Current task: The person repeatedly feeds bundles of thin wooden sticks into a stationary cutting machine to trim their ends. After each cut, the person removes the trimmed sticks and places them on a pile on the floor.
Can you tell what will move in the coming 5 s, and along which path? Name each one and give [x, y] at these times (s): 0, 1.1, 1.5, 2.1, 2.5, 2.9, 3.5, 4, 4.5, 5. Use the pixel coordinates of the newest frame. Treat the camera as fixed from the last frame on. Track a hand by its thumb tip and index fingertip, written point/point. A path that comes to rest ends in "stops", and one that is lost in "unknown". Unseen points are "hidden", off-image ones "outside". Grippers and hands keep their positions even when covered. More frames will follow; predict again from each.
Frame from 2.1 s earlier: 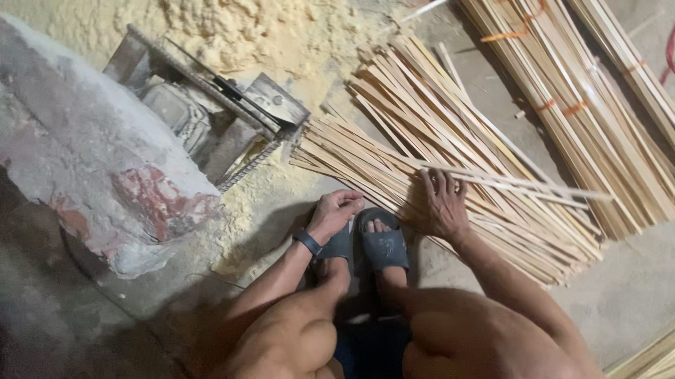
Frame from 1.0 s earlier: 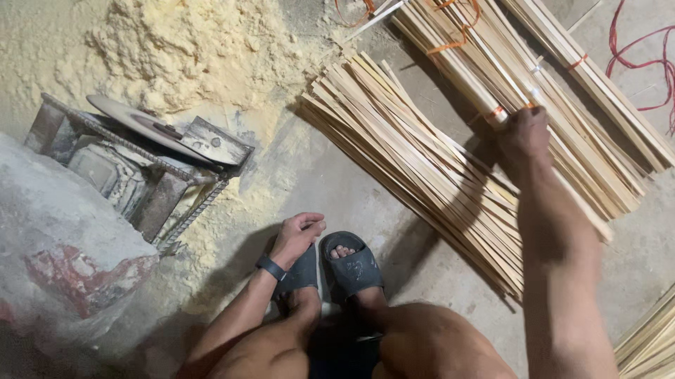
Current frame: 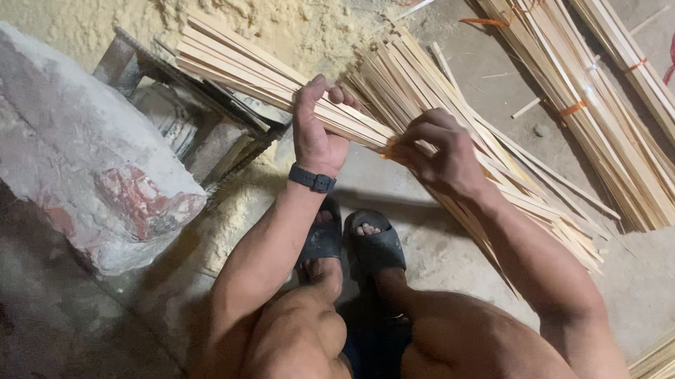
bundle of thin wooden sticks: [382, 141] [371, 134] [360, 146] [355, 136] [341, 147] [323, 139] [322, 129] [326, 134] [321, 135] [349, 171]
orange plastic tie: [390, 149] [396, 146] [391, 164] [387, 165] [377, 190] [367, 188] [367, 181] [394, 178] [370, 190] hidden
left hand: [318, 81]/[324, 89] [274, 77]/[279, 86] [286, 84]/[296, 85] [276, 48]/[292, 55] [291, 69]/[303, 76] [294, 73]/[302, 81] [303, 78]/[310, 76] [284, 99]/[290, 95] [273, 81]/[278, 92] [319, 131]/[325, 143]
right hand: [393, 155]/[400, 141] [421, 127]/[411, 115] [377, 181]/[375, 173] [378, 159]/[371, 152] [384, 172]/[382, 168] [384, 193]/[377, 172] [373, 183]/[367, 172] [396, 117]/[388, 117] [373, 193]/[370, 182] [475, 43]/outside

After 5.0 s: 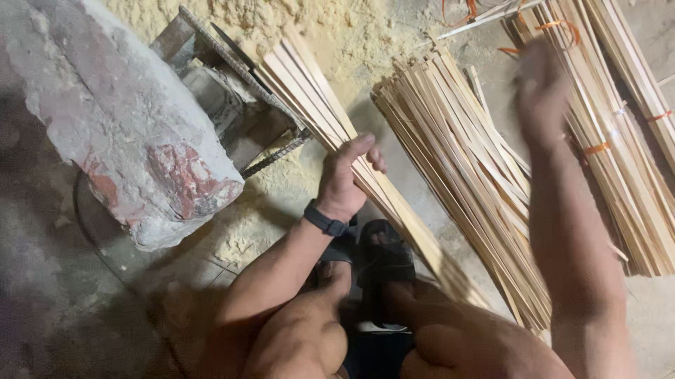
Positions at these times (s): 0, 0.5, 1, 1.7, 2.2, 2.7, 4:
bundle of thin wooden sticks: [368, 179] [387, 223] [383, 216] [365, 214] [373, 217] [371, 213] [368, 213]
single thin wooden stick: hidden hidden hidden [333, 137] [324, 134] [356, 138] [356, 138]
left hand: [366, 139]/[368, 151] [353, 165]/[353, 154] [343, 156]/[350, 149] [321, 161]/[328, 158] [321, 163]/[329, 158] [328, 160]/[333, 157] [333, 160]/[336, 157]
right hand: [525, 75]/[536, 31] [397, 260]/[386, 238] [374, 177]/[373, 178] [354, 162]/[354, 156] [326, 137]/[329, 142] [364, 173]/[363, 156] [357, 175]/[358, 152]

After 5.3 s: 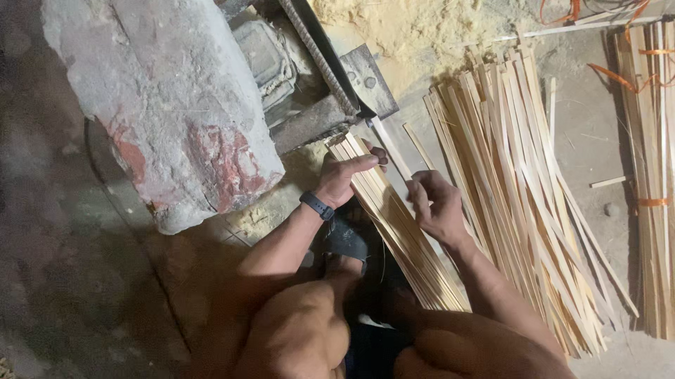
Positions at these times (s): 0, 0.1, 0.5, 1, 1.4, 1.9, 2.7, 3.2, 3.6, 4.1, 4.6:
single thin wooden stick: [420, 200] [422, 196] [410, 181] hidden hidden hidden hidden hidden hidden hidden hidden
left hand: [373, 161]/[375, 152] [372, 159]/[375, 150] [365, 155]/[377, 152] [371, 154]/[371, 146] [365, 156]/[372, 155] [348, 163]/[353, 162] [358, 162]/[359, 146] [365, 156]/[373, 153] [375, 152]/[385, 150] [364, 153]/[372, 151] [375, 159]/[378, 155]
right hand: [412, 185]/[410, 185] [411, 180]/[410, 172] [387, 155]/[386, 144] [405, 185]/[403, 175] [379, 148]/[381, 156] [402, 183]/[407, 171] [424, 190]/[422, 184] [385, 154]/[386, 147] [413, 183]/[412, 167] [382, 148]/[381, 139] [404, 170]/[399, 163]

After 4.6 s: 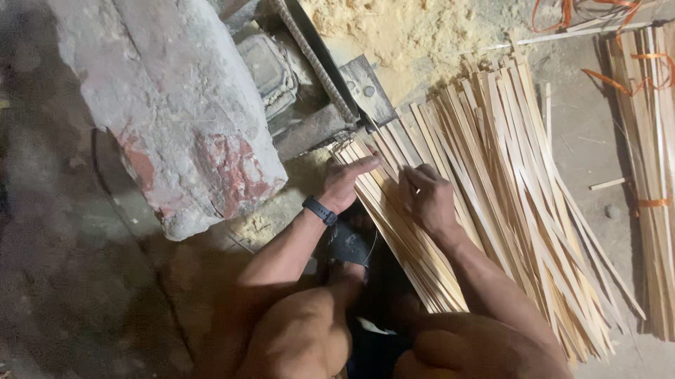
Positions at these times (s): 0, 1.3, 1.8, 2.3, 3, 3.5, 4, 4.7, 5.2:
right hand: [402, 175]/[396, 167] [366, 145]/[373, 139] [408, 179]/[403, 171] [394, 162]/[396, 165] [388, 159]/[385, 161] [394, 173]/[400, 175] [417, 182]/[419, 177] [411, 172]/[408, 168] [387, 155]/[384, 149]

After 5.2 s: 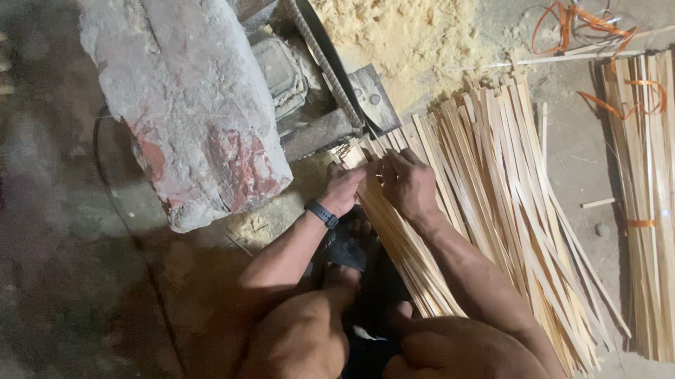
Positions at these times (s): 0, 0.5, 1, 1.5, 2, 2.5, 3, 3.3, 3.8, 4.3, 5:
right hand: [386, 162]/[384, 157] [400, 198]/[402, 182] [405, 182]/[400, 169] [411, 186]/[406, 179] [398, 171]/[397, 165] [416, 199]/[413, 184] [385, 158]/[383, 155] [406, 203]/[407, 190] [390, 165]/[386, 167] [405, 199]/[402, 194] [386, 156]/[385, 164]

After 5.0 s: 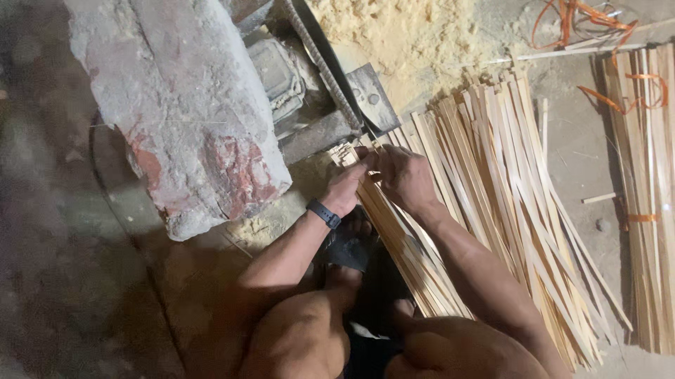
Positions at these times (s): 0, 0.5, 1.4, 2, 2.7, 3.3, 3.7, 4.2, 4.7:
left hand: [369, 159]/[375, 158] [376, 171]/[379, 165] [369, 166]/[379, 163] [376, 162]/[383, 164] [377, 175]/[380, 169] [371, 172]/[378, 163] [361, 170]/[358, 167] [369, 172]/[368, 174] [367, 174]/[370, 170]
right hand: [385, 155]/[384, 163] [397, 168]/[391, 171] [407, 178]/[403, 172] [415, 196]/[413, 182] [413, 184]/[410, 175] [403, 184]/[400, 179] [377, 155]/[381, 163] [428, 195]/[424, 190] [394, 167]/[392, 170]

